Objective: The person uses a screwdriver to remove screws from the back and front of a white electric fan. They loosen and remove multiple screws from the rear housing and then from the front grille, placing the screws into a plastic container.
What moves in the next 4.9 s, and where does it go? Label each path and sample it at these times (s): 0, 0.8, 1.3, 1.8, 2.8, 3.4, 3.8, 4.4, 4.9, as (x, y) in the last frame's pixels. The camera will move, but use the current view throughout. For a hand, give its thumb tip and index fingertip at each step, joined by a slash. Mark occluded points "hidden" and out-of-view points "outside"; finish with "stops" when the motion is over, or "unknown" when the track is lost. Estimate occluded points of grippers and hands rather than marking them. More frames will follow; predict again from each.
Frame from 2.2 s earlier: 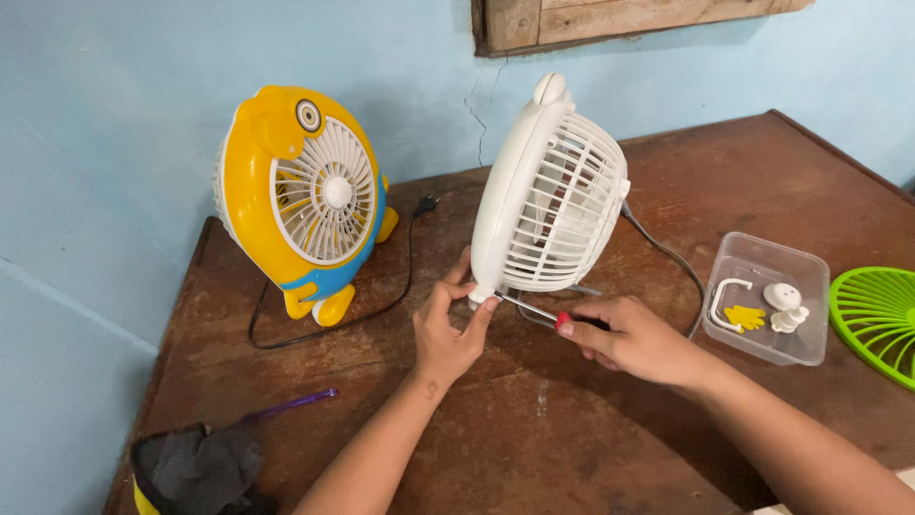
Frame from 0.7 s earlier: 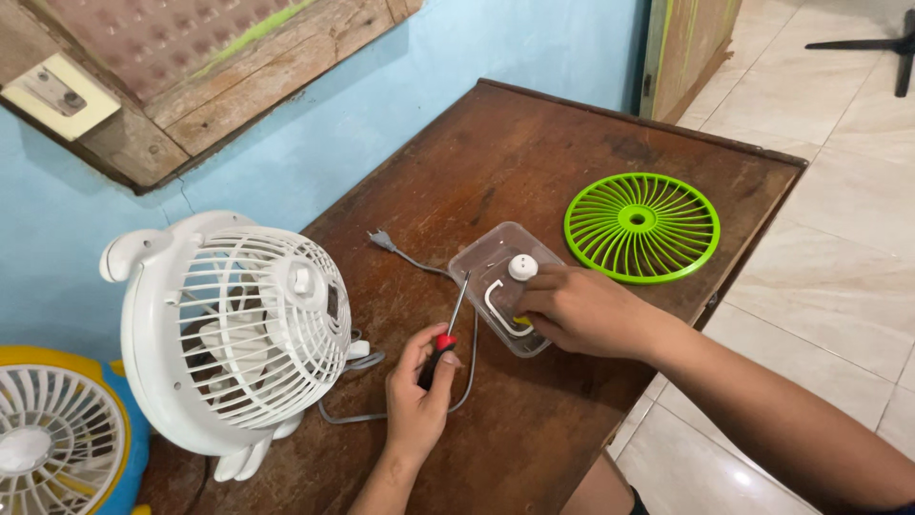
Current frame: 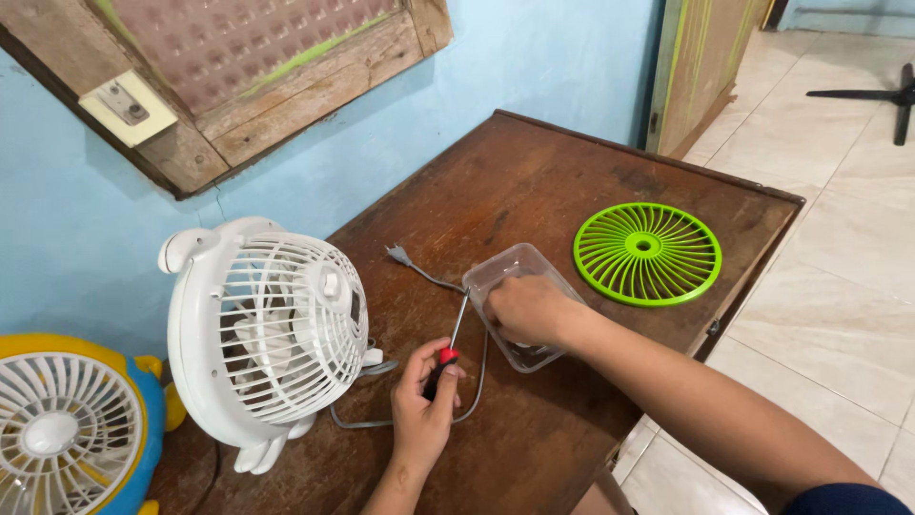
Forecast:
red and black screwdriver: (448, 355) (399, 392) (282, 513) outside outside outside outside (290, 485) (320, 424)
small metal screw: hidden hidden (355, 394) (350, 431) (348, 435) (345, 456) (351, 457) (259, 419) (258, 374)
left hand: (455, 367)/(449, 343) (406, 406)/(398, 379) outside/(275, 502) outside outside/(280, 514) outside outside (304, 493)/(273, 485) (269, 467)/(251, 458)
right hand: (508, 325)/(503, 322) (497, 313)/(494, 304) (373, 397)/(363, 388) (363, 428)/(354, 420) (365, 426)/(355, 424) (359, 449)/(349, 445) (364, 450)/(342, 436) outside/(307, 459) (347, 461)/(328, 420)

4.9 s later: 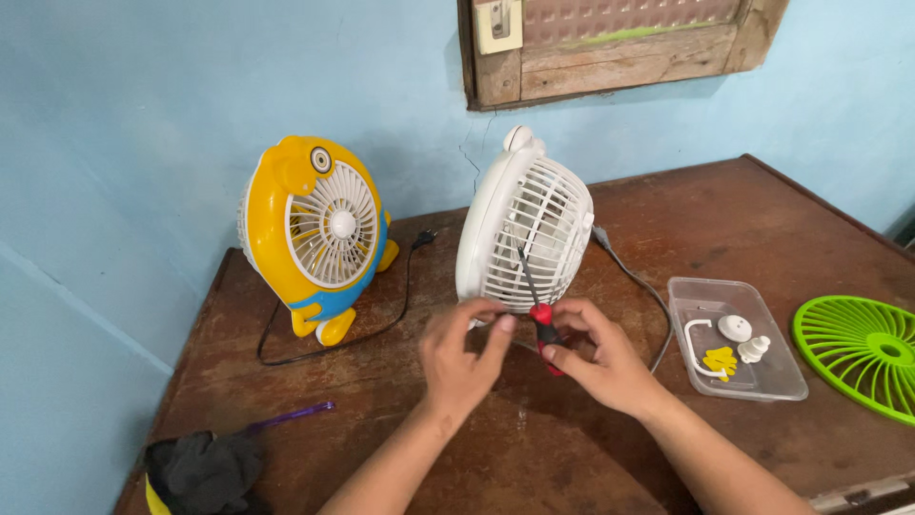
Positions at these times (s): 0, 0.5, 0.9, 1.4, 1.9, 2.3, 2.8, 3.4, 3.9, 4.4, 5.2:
white electric fan: (523, 229) (525, 225) (523, 230) (523, 232) (517, 239) (505, 240) (501, 232) (503, 233) (500, 234) (489, 239) (484, 243)
red and black screwdriver: (542, 313) (585, 275) (598, 274) (590, 273) (584, 251) (575, 243) (571, 237) (565, 242) (566, 242) (544, 249) (539, 255)
left hand: (507, 317)/(497, 304) (502, 277)/(470, 225) (508, 289)/(476, 240) (509, 294)/(479, 245) (506, 296)/(476, 250) (499, 294)/(468, 252) (500, 292)/(465, 250) (502, 295)/(470, 256) (497, 289)/(468, 252) (477, 273)/(436, 228) (472, 278)/(430, 238)
right hand: (549, 353)/(548, 315) (610, 297)/(599, 271) (627, 295)/(616, 269) (619, 295)/(608, 267) (617, 272)/(600, 244) (597, 230)/(578, 233) (594, 252)/(586, 229) (579, 263)/(560, 235) (567, 228)/(573, 255) (547, 262)/(543, 246) (564, 283)/(551, 235)

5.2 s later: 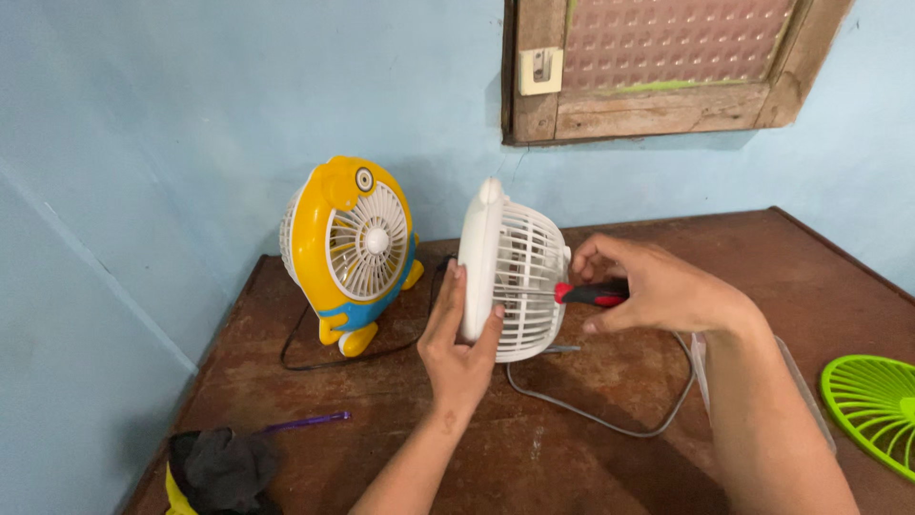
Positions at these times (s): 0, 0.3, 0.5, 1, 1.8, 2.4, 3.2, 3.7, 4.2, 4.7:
red and black screwdriver: (563, 293) (545, 287) (550, 287) (577, 294) (578, 297) (583, 297) stops
left hand: (495, 310)/(459, 267) (477, 308)/(439, 270) (481, 309)/(444, 268) (505, 312)/(471, 267) (505, 317)/(477, 268) (508, 320)/(484, 272) (495, 315)/(479, 267) (501, 320)/(486, 274) (496, 318)/(480, 271) (502, 320)/(488, 276)
right hand: (586, 324)/(576, 275) (577, 293)/(556, 275) (571, 263)/(555, 270) (617, 310)/(613, 286) (642, 308)/(639, 283) (645, 267)/(630, 303) (651, 306)/(645, 281) (650, 263)/(643, 308) (647, 308)/(645, 278) (648, 290)/(632, 280)

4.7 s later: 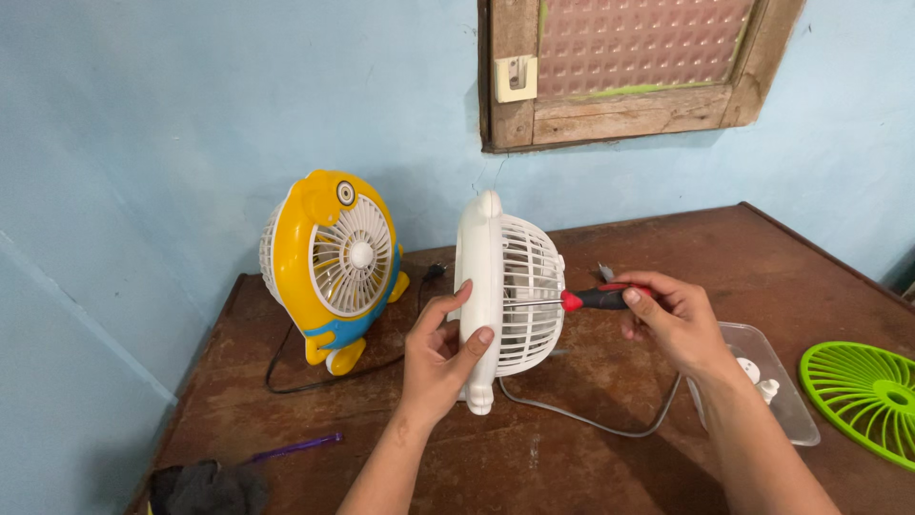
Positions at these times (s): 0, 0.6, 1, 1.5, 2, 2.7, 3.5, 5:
left hand: (490, 333)/(474, 289) (500, 339)/(465, 284) (504, 342)/(470, 291) (503, 346)/(468, 292) (508, 346)/(471, 291) (499, 339)/(467, 289) (499, 336)/(477, 287) (490, 338)/(465, 285)
right hand: (630, 293)/(614, 284) (625, 301)/(616, 281) (625, 288)/(609, 299) (624, 304)/(618, 288) (632, 285)/(618, 300) (626, 312)/(620, 278) (637, 285)/(629, 272) (629, 316)/(619, 289)

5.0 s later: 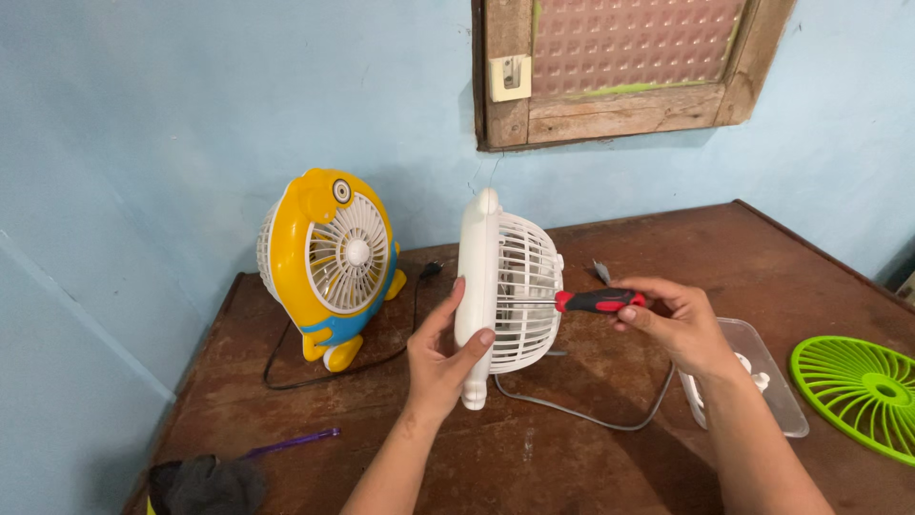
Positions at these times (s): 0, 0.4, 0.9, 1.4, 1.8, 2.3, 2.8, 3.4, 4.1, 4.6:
left hand: (491, 334)/(465, 283) (496, 336)/(469, 283) (514, 337)/(470, 284) (507, 333)/(471, 286) (512, 336)/(471, 287) (499, 326)/(468, 289) (498, 326)/(469, 291) (502, 332)/(469, 292) (498, 328)/(466, 292) (505, 329)/(475, 298)
right hand: (627, 312)/(618, 286) (633, 284)/(614, 303) (624, 286)/(608, 291) (621, 303)/(605, 293) (621, 283)/(609, 307) (621, 321)/(611, 290) (626, 294)/(610, 306) (625, 320)/(625, 298) (628, 297)/(611, 301) (634, 277)/(630, 309)

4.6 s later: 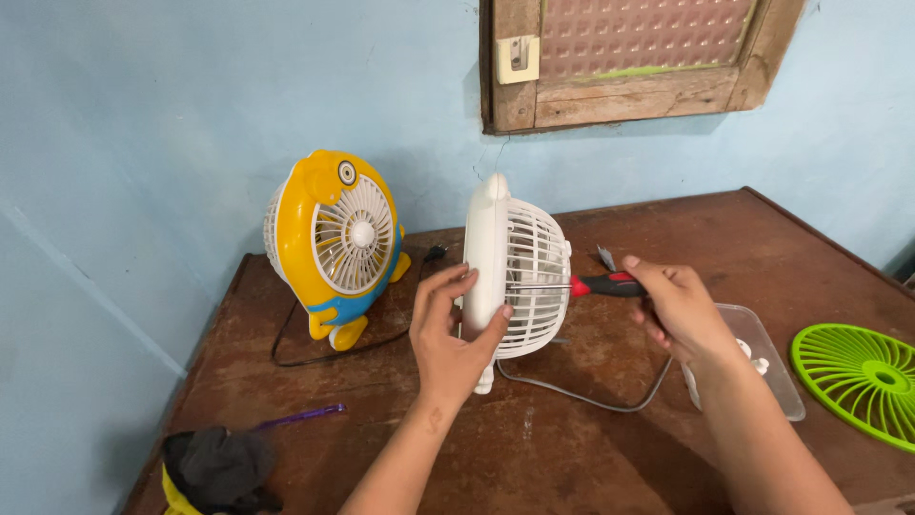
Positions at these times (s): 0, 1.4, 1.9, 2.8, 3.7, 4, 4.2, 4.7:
white electric fan: (515, 276) (518, 280) (513, 281) (507, 279) (481, 305) (488, 320) (503, 319) (537, 314)
red and black screwdriver: (579, 286) (573, 299) (570, 299) (614, 262) (566, 341) (586, 351) (609, 347) (622, 358)
left hand: (503, 308)/(473, 277) (511, 323)/(475, 265) (505, 319)/(471, 269) (504, 280)/(447, 219) (483, 346)/(409, 338) (483, 386)/(433, 376) (498, 393)/(461, 383) (526, 420)/(527, 405)
right hand: (633, 260)/(628, 292) (633, 307)/(615, 290) (625, 280)/(608, 303) (617, 306)/(609, 290) (545, 384)/(556, 363) (570, 373)/(574, 367) (595, 368)/(592, 361) (613, 381)/(608, 371)

